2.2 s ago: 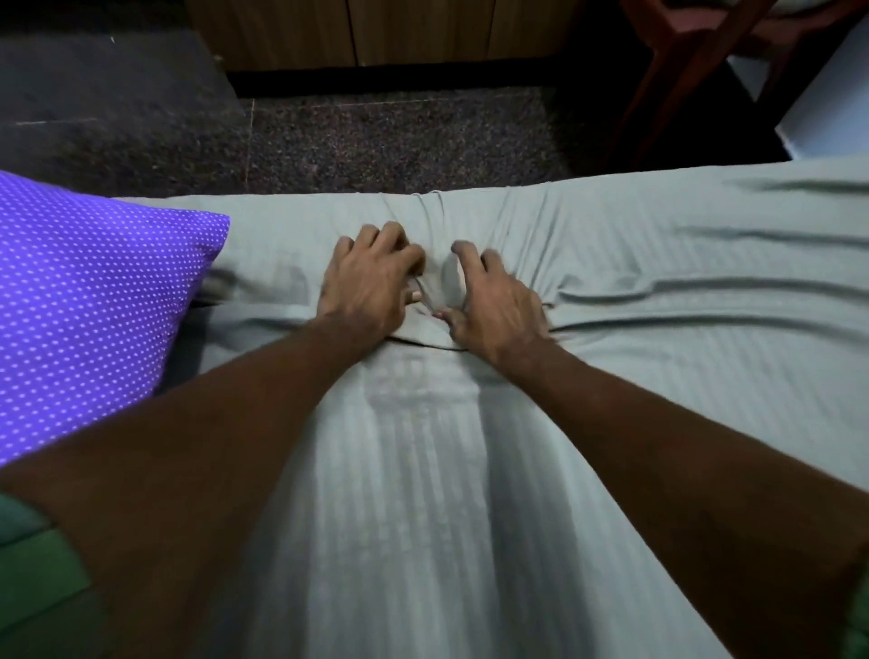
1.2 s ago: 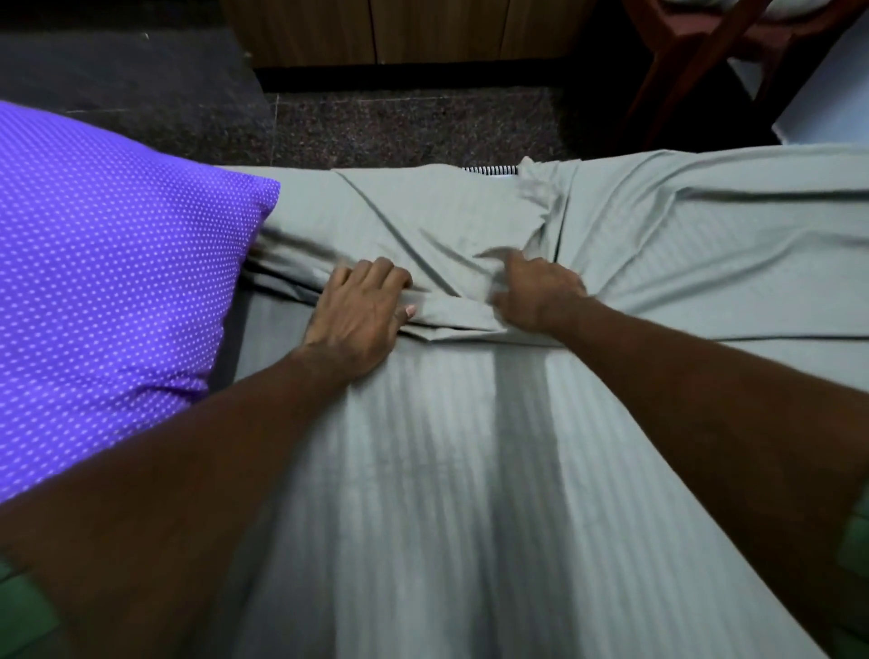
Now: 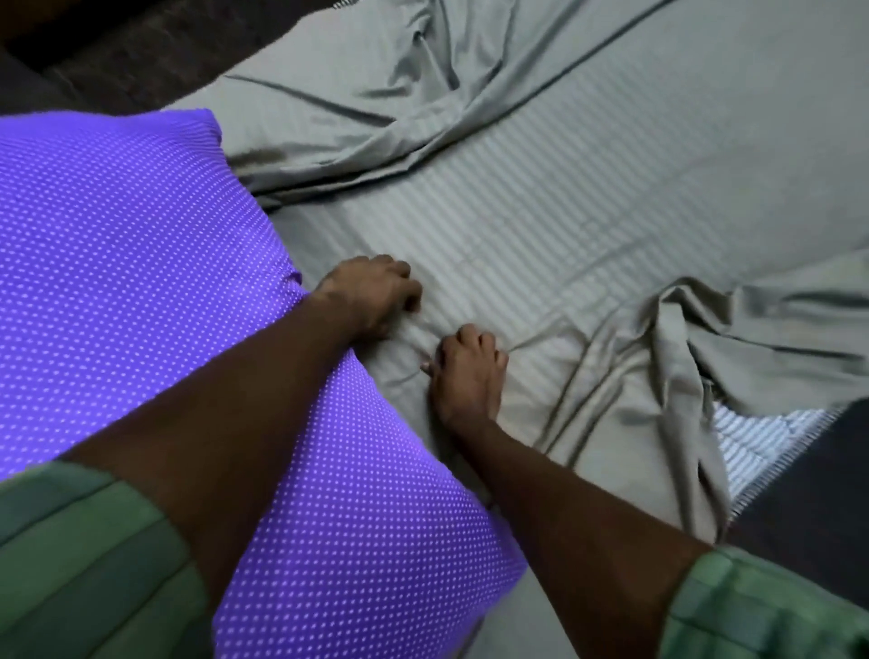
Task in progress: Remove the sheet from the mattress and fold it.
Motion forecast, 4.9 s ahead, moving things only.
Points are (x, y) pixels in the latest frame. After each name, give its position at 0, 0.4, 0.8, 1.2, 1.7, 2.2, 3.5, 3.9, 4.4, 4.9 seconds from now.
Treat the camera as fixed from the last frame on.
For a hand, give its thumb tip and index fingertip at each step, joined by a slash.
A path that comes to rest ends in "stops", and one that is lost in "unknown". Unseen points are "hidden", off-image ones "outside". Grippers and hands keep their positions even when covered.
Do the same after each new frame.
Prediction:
grey-beige bed sheet: (543, 258) (549, 269) (546, 272) (538, 269) (559, 282) (550, 281) (536, 297) (543, 303) (533, 310) (522, 316)
left hand: (388, 327)/(414, 302) (369, 343)/(375, 338) (382, 353)/(407, 325) (402, 330)/(407, 326) (378, 365)/(410, 331) (389, 371)/(386, 346) (411, 379)/(421, 365) (450, 360)/(445, 351) (431, 370)/(448, 355) (433, 380)/(452, 352)
right hand: (427, 362)/(442, 356) (422, 371)/(429, 379) (427, 420)/(437, 407) (442, 409)/(449, 398) (448, 426)/(456, 411) (436, 422)/(451, 401) (453, 403)/(453, 412) (479, 402)/(469, 391) (480, 412)/(473, 400) (480, 420)/(483, 398)

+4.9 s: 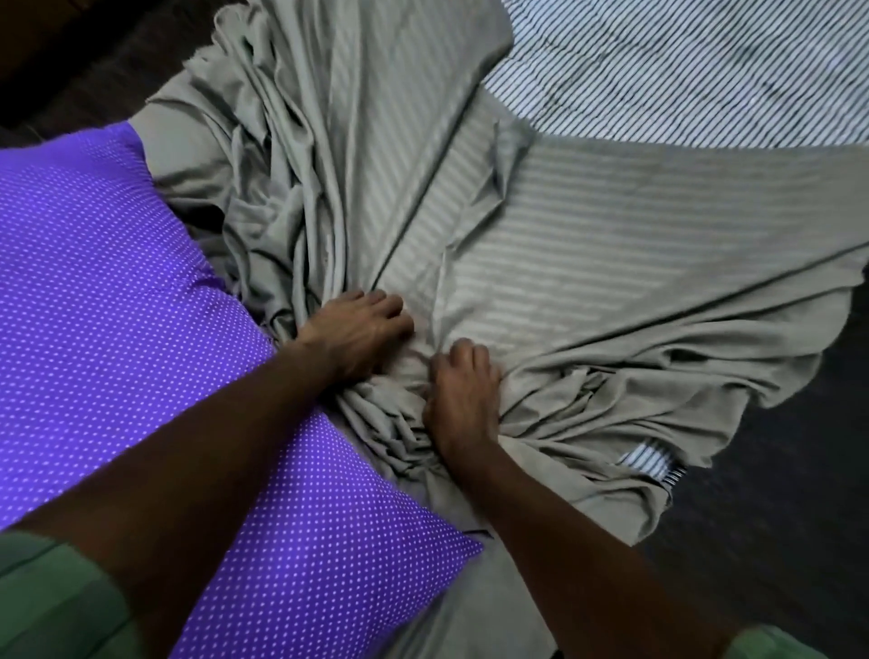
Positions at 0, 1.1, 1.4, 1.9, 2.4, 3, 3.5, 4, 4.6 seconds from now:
grey-beige bed sheet: (462, 285) (419, 342) (388, 388) (503, 405) (550, 427) (374, 410) (314, 196) (320, 293) (261, 179)
left hand: (382, 359)/(400, 330) (387, 358)/(403, 314) (398, 358)/(370, 351) (549, 325)/(541, 303) (647, 360)/(638, 356) (524, 509)/(520, 501) (414, 244)/(418, 213) (242, 181)/(218, 147) (188, 172)/(186, 185)
right hand: (434, 392)/(436, 371) (432, 394)/(449, 352) (411, 407)/(413, 399) (560, 330)/(559, 309) (663, 375)/(665, 355) (520, 504)/(532, 516) (423, 232)/(412, 229) (242, 172)/(249, 195) (216, 217)/(204, 226)

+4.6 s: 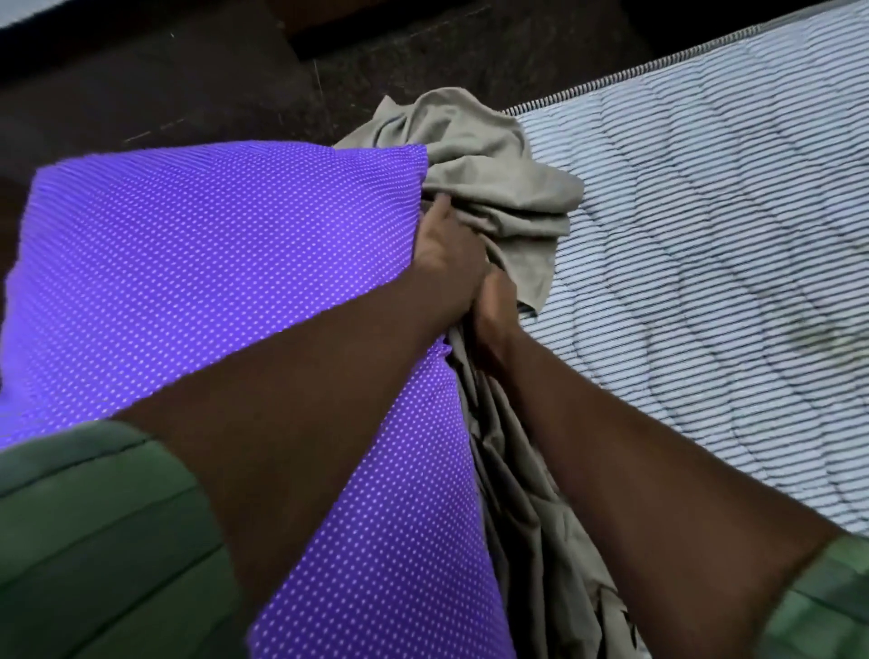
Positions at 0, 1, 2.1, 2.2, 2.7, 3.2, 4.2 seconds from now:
grey-beige bed sheet: (496, 224) (256, 413) (256, 413) (256, 413) (256, 413) (256, 413) (389, 513)
purple dotted pillow stacked with light blue pillow: (244, 306) (343, 470) (402, 472) (490, 426) (840, 340) (865, 337) (732, 458)
left hand: (472, 226)/(456, 228) (84, 513)/(146, 487) outside outside/(68, 578) outside/(784, 369) outside outside
right hand: (464, 270)/(446, 268) (309, 453)/(359, 399) outside/(546, 477) unknown

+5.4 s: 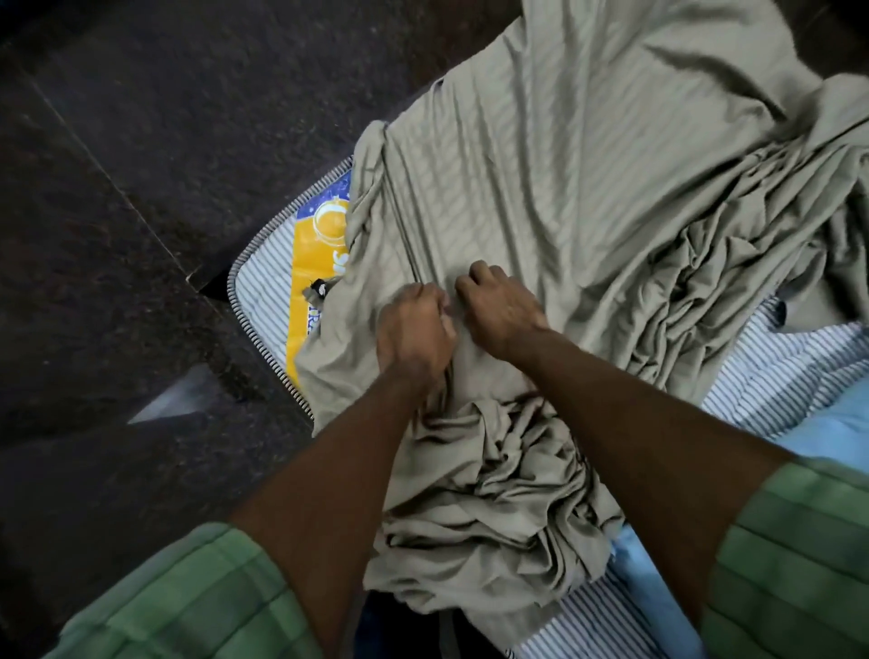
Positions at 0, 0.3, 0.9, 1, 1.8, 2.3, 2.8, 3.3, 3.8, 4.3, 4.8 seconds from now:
grey-beige bed sheet: (557, 258) (573, 235) (592, 216) (595, 221) (558, 285) (550, 294) (581, 286) (627, 300) (662, 351) (687, 343) (654, 365)
left hand: (441, 319)/(443, 310) (440, 233)/(443, 198) (496, 196)/(499, 191) (507, 233)/(509, 225) (473, 327)/(477, 317) (457, 380)/(456, 367) (464, 379)/(453, 345) (530, 330)/(523, 311) (628, 309)/(618, 314) (691, 289)/(685, 273) (658, 302)/(650, 293)
right hand: (473, 312)/(466, 290) (488, 213)/(500, 176) (508, 231)/(515, 231) (507, 251)/(518, 250) (601, 300)/(605, 292) (517, 362)/(510, 353) (537, 347)/(518, 327) (556, 332)/(556, 321) (661, 294)/(672, 286) (767, 222)/(787, 230) (696, 232)/(720, 202)

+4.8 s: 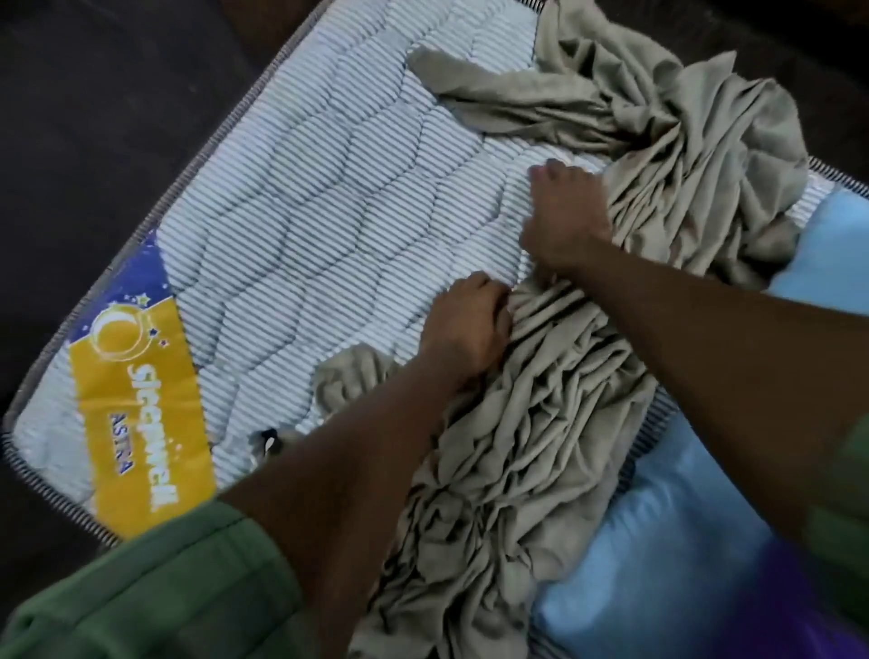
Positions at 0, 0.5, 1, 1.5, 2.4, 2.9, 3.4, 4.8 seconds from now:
grey-beige bed sheet: (563, 353) (500, 420) (450, 483) (423, 502) (431, 512) outside hidden hidden
left hand: (505, 313)/(501, 302) (321, 453)/(322, 402) (236, 486)/(229, 490) (192, 482)/(173, 440) (113, 528)/(158, 515) outside unknown
right hand: (527, 223)/(542, 185) (315, 529)/(332, 478) (316, 546)/(293, 500) (295, 506)/(303, 485) (366, 581)/(384, 590) outside unknown

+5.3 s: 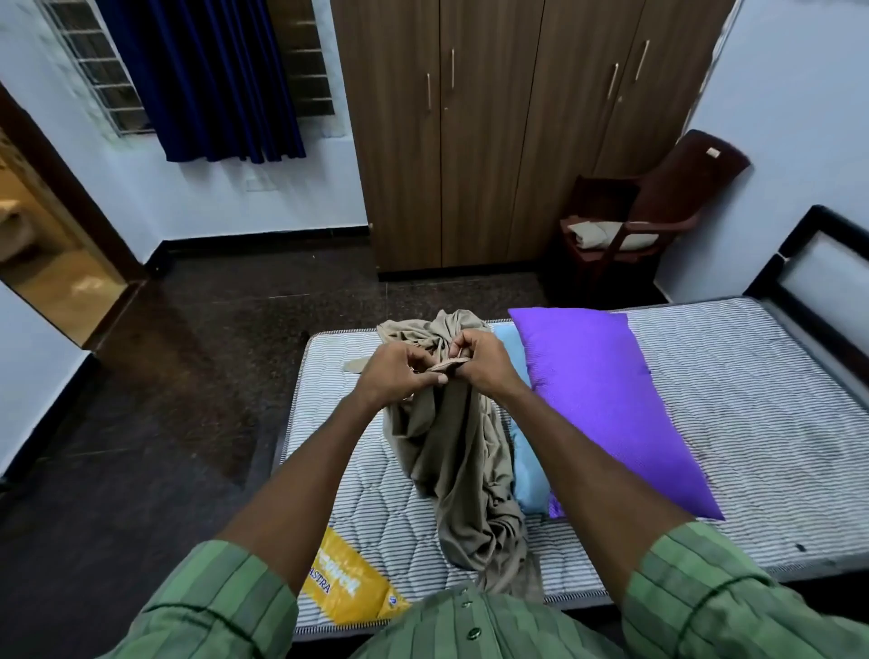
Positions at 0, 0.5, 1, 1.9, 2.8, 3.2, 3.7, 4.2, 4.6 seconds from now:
grey-beige bed sheet: (462, 442) (455, 438) (453, 427) (449, 419) (451, 425) (454, 427) (454, 416) (464, 436) (457, 426)
left hand: (444, 379)/(436, 372) (435, 353)/(426, 352) (424, 327)/(423, 325) (391, 305)/(383, 302) (405, 285)/(417, 283) (435, 296)/(446, 294) (399, 265)/(411, 257) (481, 350)/(484, 331) (463, 327)/(465, 325)
right hand: (449, 376)/(454, 362) (422, 381)/(444, 375) (458, 347)/(463, 348) (482, 335)/(480, 328) (457, 370)/(460, 374) (439, 327)/(450, 321) (501, 376)/(497, 377) (482, 332)/(475, 330) (495, 322)/(492, 331)

